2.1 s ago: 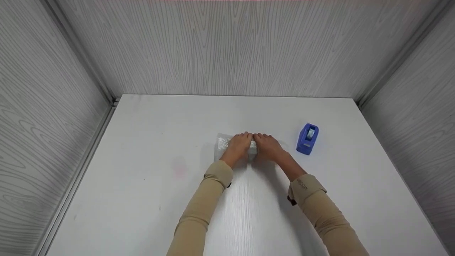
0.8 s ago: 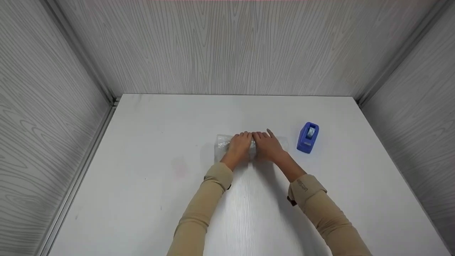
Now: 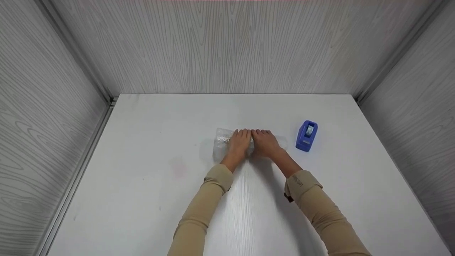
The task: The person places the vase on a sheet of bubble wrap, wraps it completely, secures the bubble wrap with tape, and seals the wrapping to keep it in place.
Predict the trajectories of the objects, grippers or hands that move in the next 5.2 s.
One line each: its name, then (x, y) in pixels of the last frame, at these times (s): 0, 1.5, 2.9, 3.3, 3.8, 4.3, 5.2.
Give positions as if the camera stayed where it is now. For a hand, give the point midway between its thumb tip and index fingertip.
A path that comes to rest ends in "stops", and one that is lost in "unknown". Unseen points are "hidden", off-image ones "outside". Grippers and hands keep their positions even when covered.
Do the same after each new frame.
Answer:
left hand: (244, 137) (246, 144) (243, 140) (245, 141) (239, 135) (238, 139) (224, 134)

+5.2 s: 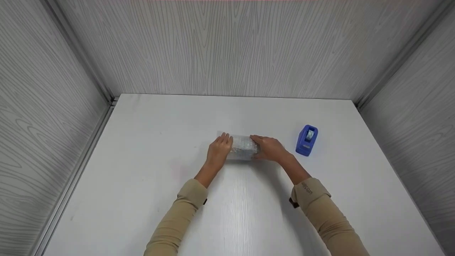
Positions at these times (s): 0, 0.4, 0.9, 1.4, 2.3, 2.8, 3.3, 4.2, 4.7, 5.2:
left hand: (225, 136) (223, 140) (224, 141) (248, 142) (247, 134) (245, 135) (246, 134) (245, 135) stops
right hand: (249, 144) (249, 144) (249, 144) (248, 144) (250, 137) (251, 137) (274, 129) (277, 133) (279, 130) (253, 140)

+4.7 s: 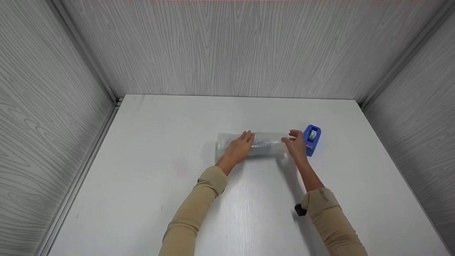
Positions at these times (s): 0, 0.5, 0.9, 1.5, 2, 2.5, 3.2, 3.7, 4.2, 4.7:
right hand: (281, 130) (255, 140) (256, 140) (267, 142) (308, 129) (307, 143) (307, 140) stops

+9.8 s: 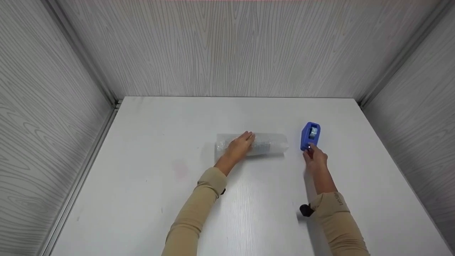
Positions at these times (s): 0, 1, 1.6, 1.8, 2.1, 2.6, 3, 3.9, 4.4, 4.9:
strip of clear tape: (309, 146) (310, 147) (310, 147) (310, 147) (310, 148) (310, 150) (312, 156) (316, 148) (312, 147) (312, 147)
right hand: (308, 141) (308, 145) (307, 146) (308, 146) (308, 146) (305, 147) (302, 151) (316, 145) (307, 145) (307, 144)

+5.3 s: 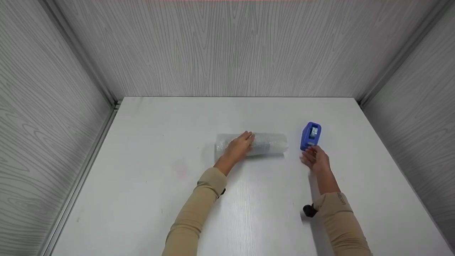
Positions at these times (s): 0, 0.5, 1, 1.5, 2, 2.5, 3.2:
strip of clear tape: (311, 145) (310, 145) (310, 147) (310, 145) (309, 146) (295, 151) (265, 143)
right hand: (308, 143) (307, 143) (305, 144) (305, 144) (303, 147) (293, 147) (268, 133)

